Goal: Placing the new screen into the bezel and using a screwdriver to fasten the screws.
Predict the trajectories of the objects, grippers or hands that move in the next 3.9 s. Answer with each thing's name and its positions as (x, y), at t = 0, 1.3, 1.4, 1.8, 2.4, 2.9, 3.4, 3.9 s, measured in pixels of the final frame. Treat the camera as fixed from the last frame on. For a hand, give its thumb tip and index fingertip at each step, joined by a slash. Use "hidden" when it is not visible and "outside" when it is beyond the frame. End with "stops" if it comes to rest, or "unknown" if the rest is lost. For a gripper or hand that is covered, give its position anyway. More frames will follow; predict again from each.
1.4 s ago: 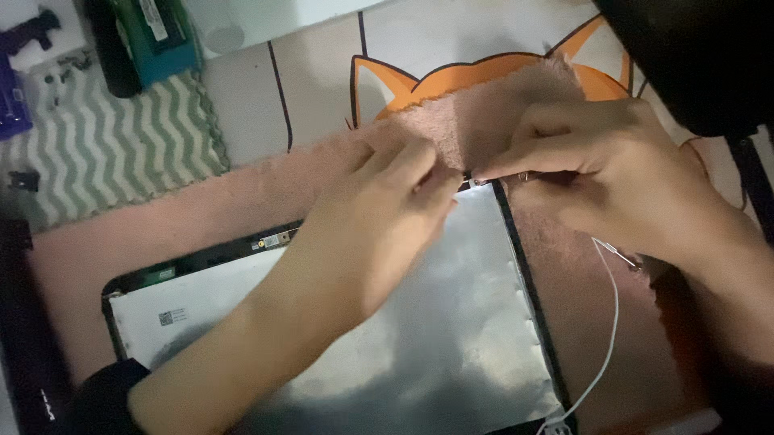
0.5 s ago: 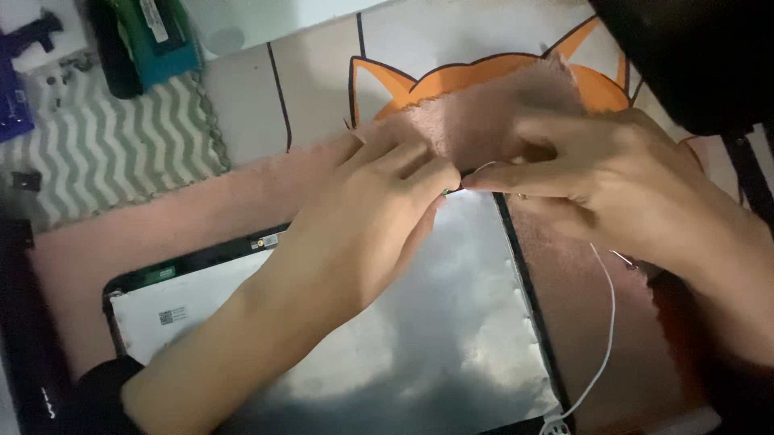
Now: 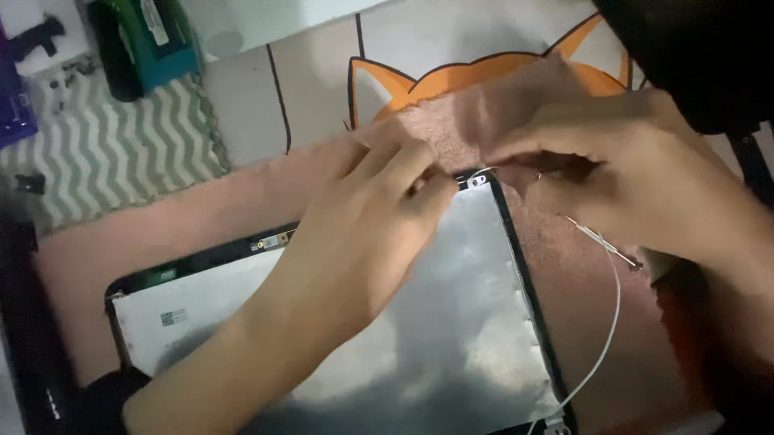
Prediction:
thin white antenna cable: (614, 273) (612, 279) (613, 282) (620, 279) (607, 274) (596, 273) (594, 315) (612, 369)
left hand: (394, 223)/(427, 209) (399, 251)/(461, 183) (396, 249)/(460, 181) (392, 253)/(466, 177) (391, 243)/(461, 183) (381, 243)/(460, 182) (395, 239)/(451, 191) (401, 217)/(446, 197)
right hand: (531, 174)/(490, 158) (558, 175)/(506, 181) (552, 185)/(498, 182) (557, 192)/(518, 189) (541, 177)/(511, 170) (523, 178)/(506, 169) (512, 200)/(517, 200) (516, 241)/(493, 202)

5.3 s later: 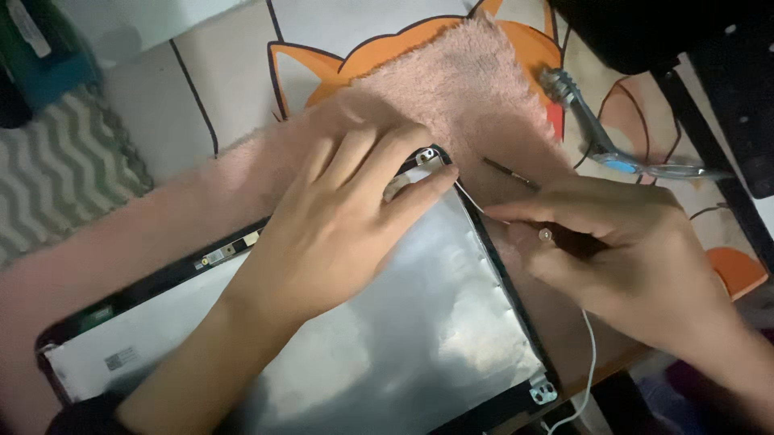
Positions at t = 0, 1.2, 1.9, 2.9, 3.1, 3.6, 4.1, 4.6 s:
thin white antenna cable: (585, 317) (568, 312) (561, 294) (571, 313) (574, 319) (576, 323) (582, 331) (579, 336)
left hand: (394, 180)/(440, 170) (385, 181)/(438, 180) (380, 185)/(421, 178) (385, 181)/(409, 190) (383, 180)/(417, 188) (383, 181)/(417, 188) (385, 184)/(432, 187) (384, 184)/(427, 188)
right hand: (513, 234)/(491, 215) (513, 225)/(475, 198) (496, 215)/(479, 197) (502, 228)/(483, 217) (509, 232)/(484, 220) (510, 239)/(486, 218) (513, 244)/(492, 234) (573, 229)/(492, 230)

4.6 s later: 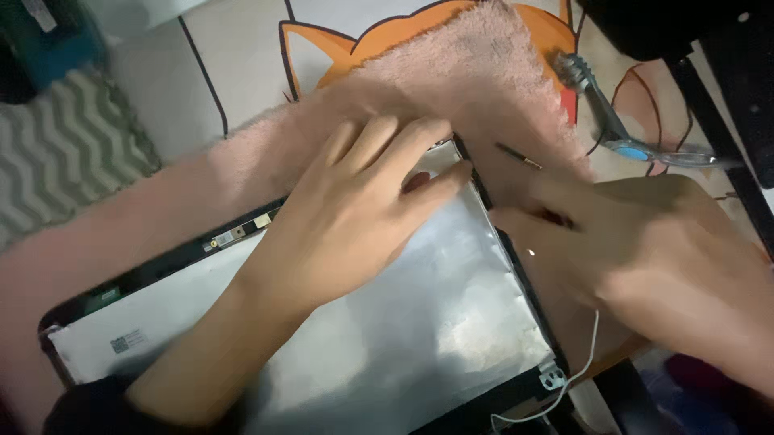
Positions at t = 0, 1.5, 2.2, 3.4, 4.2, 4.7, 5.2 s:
thin white antenna cable: (596, 317) (599, 315) (599, 326) (599, 339) (595, 338) (588, 336) (602, 370)
left hand: (402, 164)/(445, 169) (399, 169)/(444, 172) (401, 170)/(453, 170) (463, 229)/(497, 241) (453, 230)/(490, 239) (451, 229)/(480, 241) (455, 232)/(478, 242)
right hand: (588, 214)/(507, 214) (545, 241)/(511, 222) (538, 250)/(515, 232) (545, 264)/(531, 252) (541, 259)/(536, 257) (541, 253)/(529, 254) (531, 283)/(527, 268)

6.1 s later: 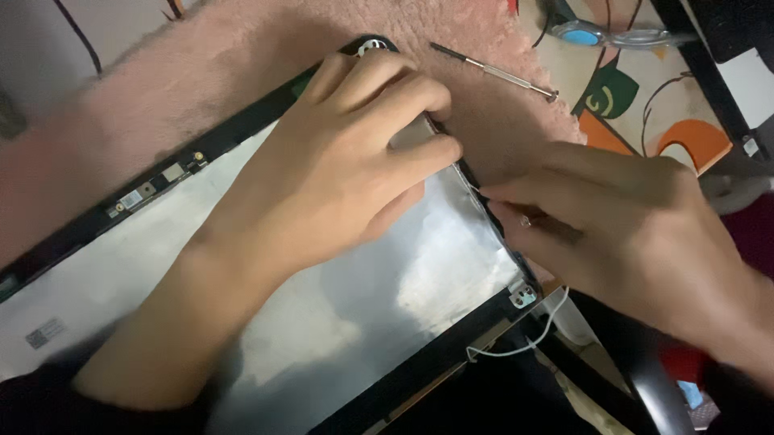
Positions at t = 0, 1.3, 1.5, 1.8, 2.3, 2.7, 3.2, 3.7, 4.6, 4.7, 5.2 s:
thin white antenna cable: (566, 292) (568, 297) (564, 291) (570, 278) (557, 281) (554, 282) (546, 288) (553, 306) (554, 320) stops
left hand: (390, 151)/(417, 162) (421, 139)/(443, 150) (420, 139)/(469, 163) (419, 138)/(453, 182) (465, 184)/(470, 201) (411, 171)/(453, 204) (420, 178)/(451, 209) (465, 196)/(468, 204) (461, 206)/(459, 208) (462, 206)/(461, 205) (465, 195)/(465, 208)
right hand: (510, 204)/(499, 204) (533, 244)/(515, 217) (534, 242)/(515, 217) (531, 231)/(520, 215) (525, 227)/(513, 218) (525, 223)/(513, 214) (532, 226)/(538, 245) (526, 234)/(512, 236) (525, 254)/(513, 244) (529, 265)/(514, 243) (539, 269)/(525, 246)

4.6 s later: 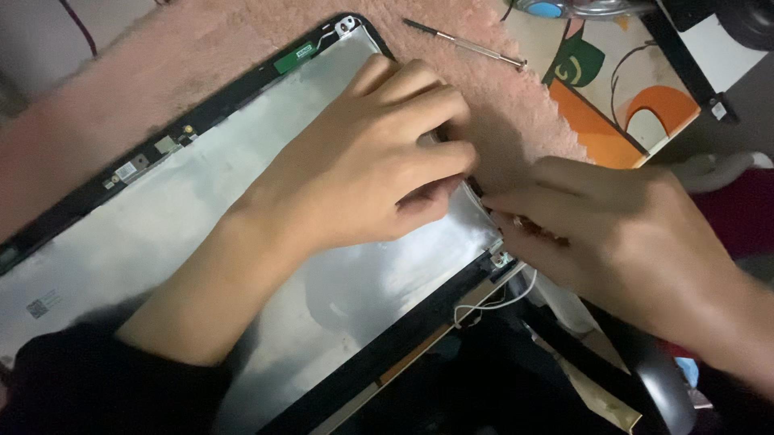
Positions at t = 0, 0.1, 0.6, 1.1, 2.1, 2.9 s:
thin white antenna cable: (535, 275) (538, 281) (540, 278) (536, 240) (534, 284) (534, 278)
left hand: (443, 173)/(440, 173) (443, 173)/(442, 171) (446, 162)/(446, 171) (450, 159)/(457, 172) (462, 170)/(456, 177) (457, 171)/(449, 175)
right hand: (506, 218)/(494, 208) (511, 229)/(494, 206) (522, 235)/(507, 212) (534, 262)/(519, 227) (529, 241)/(513, 224) (523, 234)/(529, 238)

